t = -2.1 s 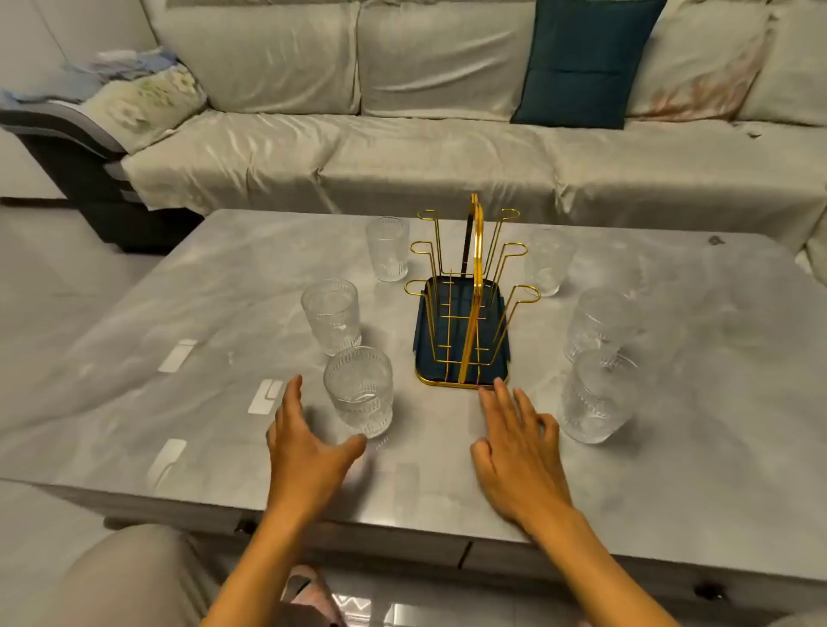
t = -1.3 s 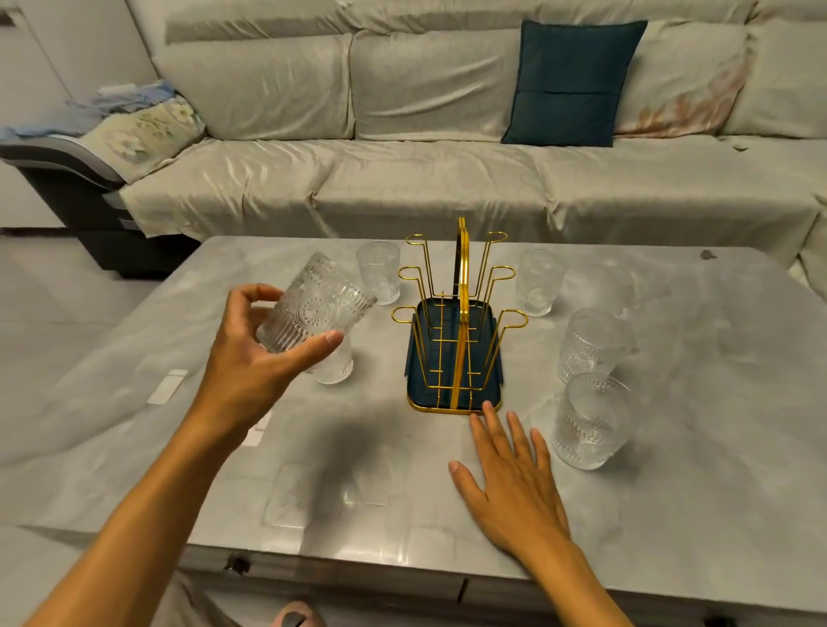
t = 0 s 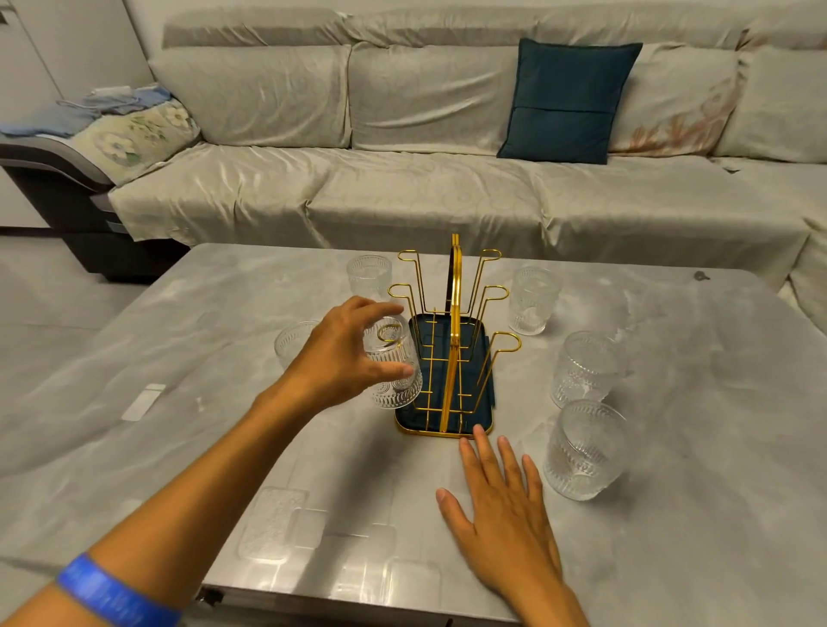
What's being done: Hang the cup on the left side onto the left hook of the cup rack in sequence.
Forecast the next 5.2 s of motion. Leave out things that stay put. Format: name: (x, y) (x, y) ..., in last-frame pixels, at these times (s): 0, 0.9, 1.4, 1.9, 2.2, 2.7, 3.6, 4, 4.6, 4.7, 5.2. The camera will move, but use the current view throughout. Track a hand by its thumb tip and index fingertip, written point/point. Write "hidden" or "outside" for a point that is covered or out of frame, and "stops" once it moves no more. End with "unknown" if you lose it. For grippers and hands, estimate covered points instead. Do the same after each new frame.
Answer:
ribbed clear glass cup: (296, 346) (303, 323) (358, 247) (398, 295) (404, 307) (394, 306) stops
ribbed clear glass cup: (370, 279) (370, 279) (370, 279) (370, 279) (370, 279) (370, 279) (358, 245) (395, 217) (414, 255) (417, 260) (414, 271)
left hand: (411, 369)/(397, 301) (326, 356)/(291, 319) (381, 258)/(353, 209) (409, 302)/(396, 258) (413, 313)/(403, 267) (340, 311)/(321, 291) (374, 262)/(335, 233) (410, 222)/(372, 186) (422, 260)/(405, 224) (424, 266)/(408, 229) (423, 276)/(407, 238)
right hand: (442, 491)/(466, 431) (442, 489)/(466, 428) (438, 484)/(465, 425) (438, 483)/(462, 424) (436, 484)/(460, 422) (436, 475)/(459, 437) (443, 476)/(465, 459) (448, 474)/(467, 465) (439, 474)/(465, 436) stops

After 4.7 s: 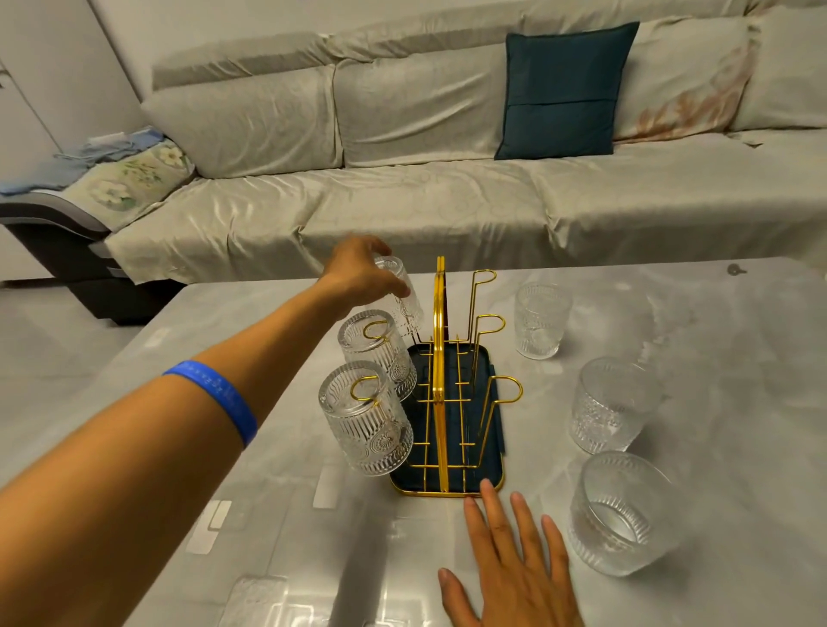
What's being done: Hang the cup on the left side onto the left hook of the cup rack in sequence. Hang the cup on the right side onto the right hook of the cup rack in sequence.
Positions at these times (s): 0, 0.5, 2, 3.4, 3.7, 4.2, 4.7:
ribbed clear glass cup: (624, 513) (624, 513) (607, 488) (514, 418) stops
ribbed clear glass cup: (612, 405) (612, 405) (612, 405) (612, 405) (612, 405) (611, 371) (552, 267)
left hand: (409, 296)/(388, 255) (409, 307)/(389, 265) (447, 582)/(419, 495) stops
right hand: (438, 553)/(471, 494) (440, 554)/(471, 496) (606, 560)/(645, 475) (505, 438)/(530, 360) (584, 441)/(683, 389) (582, 411)/(623, 345) (516, 280)/(560, 212)

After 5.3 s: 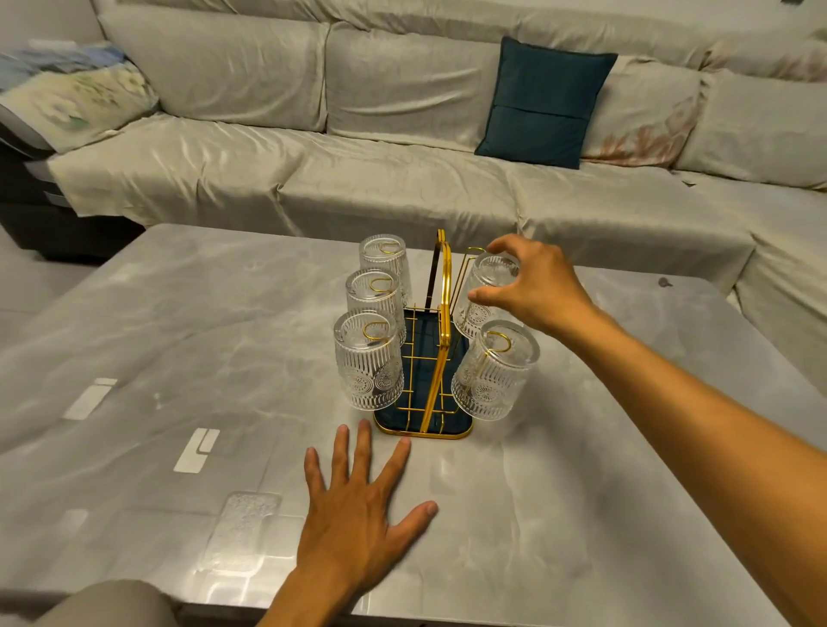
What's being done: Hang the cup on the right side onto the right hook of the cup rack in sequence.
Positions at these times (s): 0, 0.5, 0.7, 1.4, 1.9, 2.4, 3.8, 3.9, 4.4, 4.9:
ribbed clear glass cup: (485, 293) (477, 308) (477, 310) (481, 307) (481, 307) (481, 307) (481, 307) (481, 307) (478, 315) (484, 305)
ribbed clear glass cup: (519, 301) (519, 301) (519, 301) (519, 301) (534, 297) (544, 230) (475, 261) stops
right hand: (465, 298)/(488, 251) (464, 311)/(479, 270) (461, 310)/(479, 273) (499, 320)/(546, 283) (510, 301)/(545, 290) (530, 212)/(581, 191) (462, 264)/(483, 245) (466, 245)/(484, 232) (468, 295)/(463, 287) (470, 344)/(467, 344)

